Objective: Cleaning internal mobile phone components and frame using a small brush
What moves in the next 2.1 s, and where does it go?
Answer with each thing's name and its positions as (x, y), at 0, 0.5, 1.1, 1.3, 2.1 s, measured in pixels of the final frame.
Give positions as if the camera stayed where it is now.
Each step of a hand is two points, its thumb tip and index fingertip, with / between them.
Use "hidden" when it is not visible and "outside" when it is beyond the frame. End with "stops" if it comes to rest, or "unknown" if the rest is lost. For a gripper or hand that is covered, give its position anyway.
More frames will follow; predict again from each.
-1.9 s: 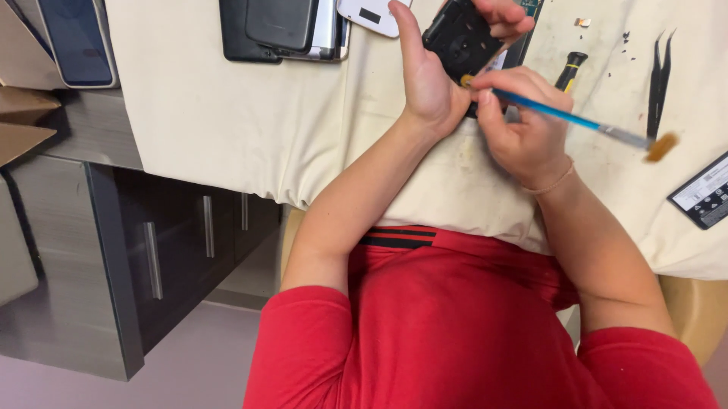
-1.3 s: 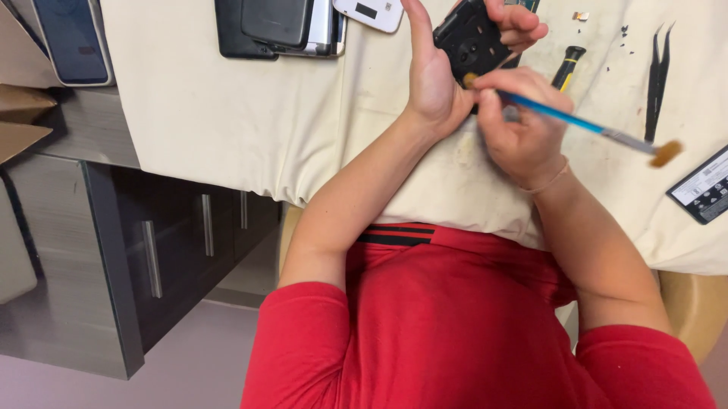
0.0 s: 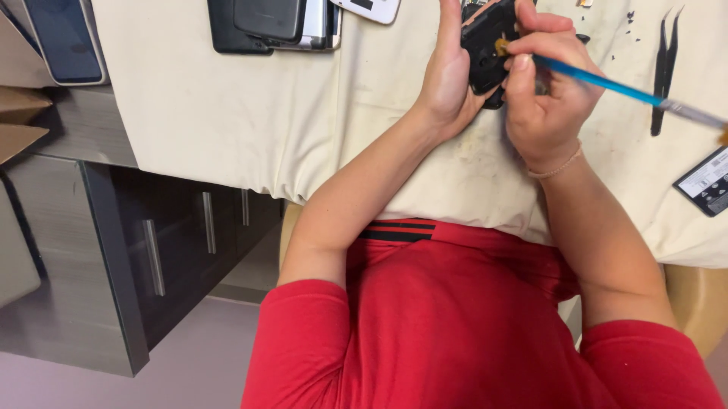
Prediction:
blue double-ended brush: (617, 86) (590, 110) (615, 112) (632, 96) (617, 112)
black plastic inner phone cover: (489, 45) (496, 35) (506, 43) (511, 52) (495, 52)
left hand: outside/(522, 21) outside/(552, 15) (460, 28)/(559, 5) (475, 31)/(568, 15) (442, 10)/(570, 4)
right hand: (528, 53)/(514, 48) (503, 66)/(488, 64) (530, 72)/(513, 71) (552, 54)/(533, 52) (533, 60)/(518, 56)

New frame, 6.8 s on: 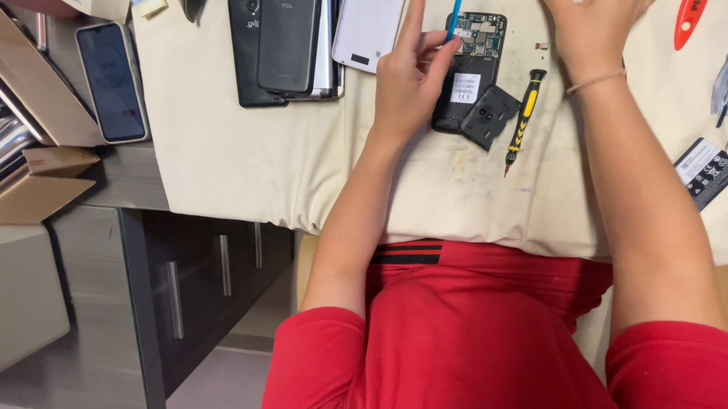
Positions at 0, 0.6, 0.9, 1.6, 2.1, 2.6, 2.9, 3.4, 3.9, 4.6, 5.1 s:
blue double-ended brush: (456, 11) (652, 67) (680, 69) (573, 116) (566, 141) (575, 121) (570, 122) (561, 126) (551, 132) (531, 139) (547, 120)
black plastic inner phone cover: (490, 117) (488, 119) (498, 93) (471, 87) (475, 86) (468, 94) (465, 92) (463, 90) (460, 85) (439, 78) (445, 79)
left hand: (455, 46)/outside (493, 139)/(486, 101) (510, 96)/(489, 95) (438, 63)/(494, 62) (444, 70)/(497, 66) (429, 66)/(497, 63) (424, 64)/(494, 61) (420, 57)/(491, 63) (414, 52)/(487, 54) (383, 51)/(456, 43) (395, 48)/(460, 44)
right hand: outside (635, 7)/(611, 17) (646, 22)/(604, 12) (500, 86)/(485, 90) (490, 105)/(477, 108) (514, 82)/(498, 82) (514, 82)/(497, 87) (504, 85)/(493, 99) (491, 97)/(486, 110) (473, 105)/(463, 113) (489, 90)/(479, 102)

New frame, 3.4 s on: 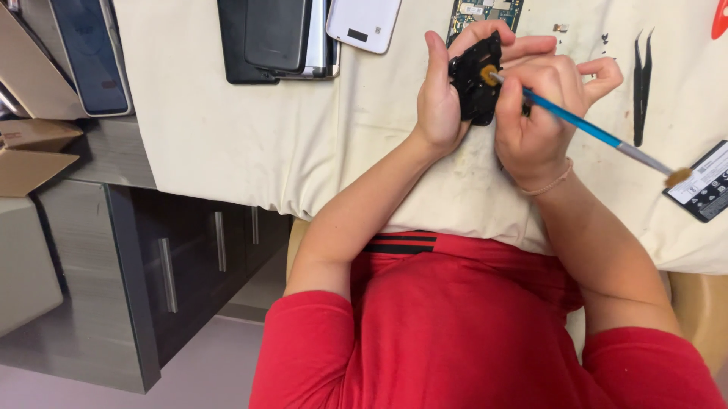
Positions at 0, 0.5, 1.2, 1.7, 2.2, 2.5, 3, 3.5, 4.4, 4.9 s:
blue double-ended brush: (581, 124) (569, 130) (545, 136) (566, 116) (569, 132) (573, 141) (597, 138) (566, 144) (584, 110) (551, 112)
black plastic inner phone cover: (474, 75) (472, 70) (449, 60) (456, 61) (465, 64) (480, 70) (483, 101) (476, 89) (477, 91) (470, 72)
left hand: (429, 35)/(508, 46) (422, 28)/(505, 35) (388, 25)/(471, 20) (402, 23)/(476, 21) (442, 13)/(481, 28) (466, 22)/(489, 38) (491, 36)/(534, 61) (469, 23)/(509, 65) (452, 11)/(520, 59) (423, 11)/(505, 23)
right hand: (521, 73)/(507, 87) (505, 86)/(498, 100) (485, 94)/(473, 102) (504, 78)/(491, 90) (495, 94)/(484, 109) (502, 95)/(485, 101) (520, 96)/(508, 101) (496, 97)/(480, 102) (508, 72)/(486, 78) (507, 63)/(512, 61)

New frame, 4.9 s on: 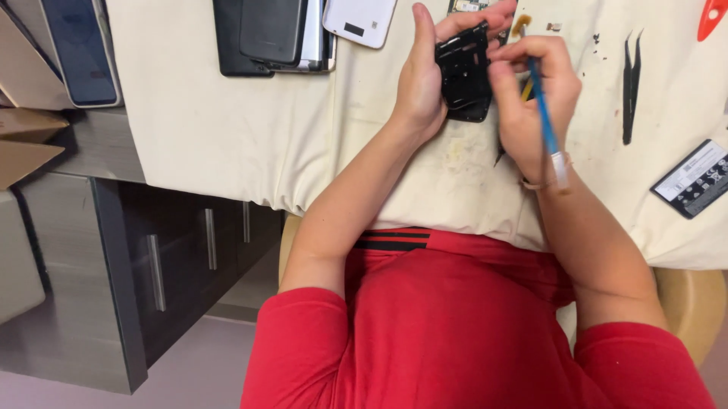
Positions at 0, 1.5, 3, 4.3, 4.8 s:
blue double-ended brush: (543, 108) (523, 121) (535, 128) (572, 97) (569, 95)
black plastic inner phone cover: (464, 68) (443, 56) (464, 63) (476, 83) (474, 83)
left hand: (418, 6)/(498, 20) (374, 21)/(466, 36) (408, 22)/(488, 51) (451, 23)/(508, 46) (449, 26)/(510, 48)
right hand: (500, 59)/(505, 57) (459, 94)/(451, 94) (466, 88)/(457, 86) (506, 58)/(497, 55) (502, 58)/(495, 58)

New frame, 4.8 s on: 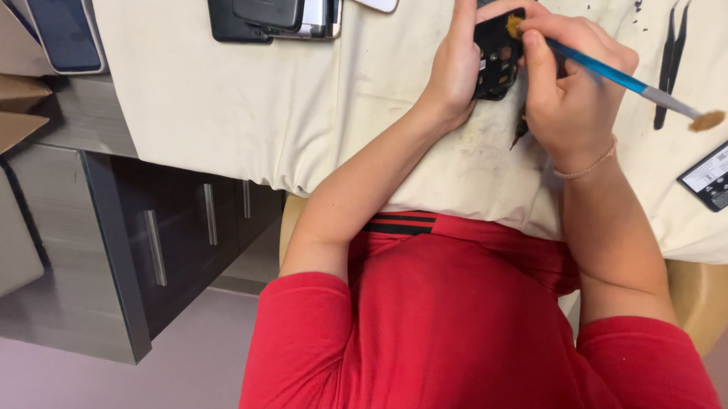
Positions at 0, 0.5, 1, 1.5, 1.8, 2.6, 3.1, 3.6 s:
blue double-ended brush: (610, 72) (568, 118) (640, 44) (651, 84) stops
black plastic inner phone cover: (497, 55) (496, 42) outside outside outside outside outside outside
opened black phone with white label: (494, 95) (494, 95) (494, 95) (494, 95) (494, 95) (494, 95) (494, 23) (491, 25)
left hand: outside/(541, 14) outside/(540, 27) outside outside (525, 5)/outside outside outside outside
right hand: (535, 26)/(526, 25) (491, 68)/(478, 65) (598, 91)/(631, 132) (547, 68)/(552, 45) (510, 3)/outside outside unknown

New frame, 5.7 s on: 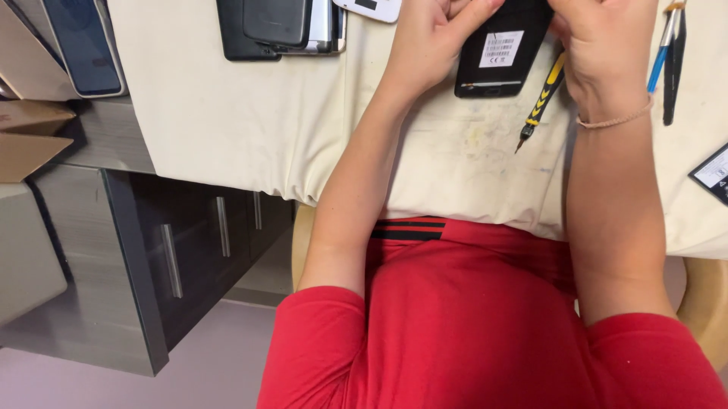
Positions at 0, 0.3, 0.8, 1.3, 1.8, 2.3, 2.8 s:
black plastic inner phone cover: hidden outside (458, 47) (456, 40) (505, 14) (496, 6) (523, 4)
opened black phone with white label: (505, 34) (507, 28) (456, 59) (450, 65) (489, 64) (486, 51) (502, 42)
left hand: outside/(459, 23) outside/(489, 7) (384, 5)/(413, 41) outside/(408, 29) outside/(471, 25) outside/(463, 15) outside/(466, 30)
right hand: outside outside (457, 62)/(474, 54) (459, 64)/(466, 43) outside outside outside

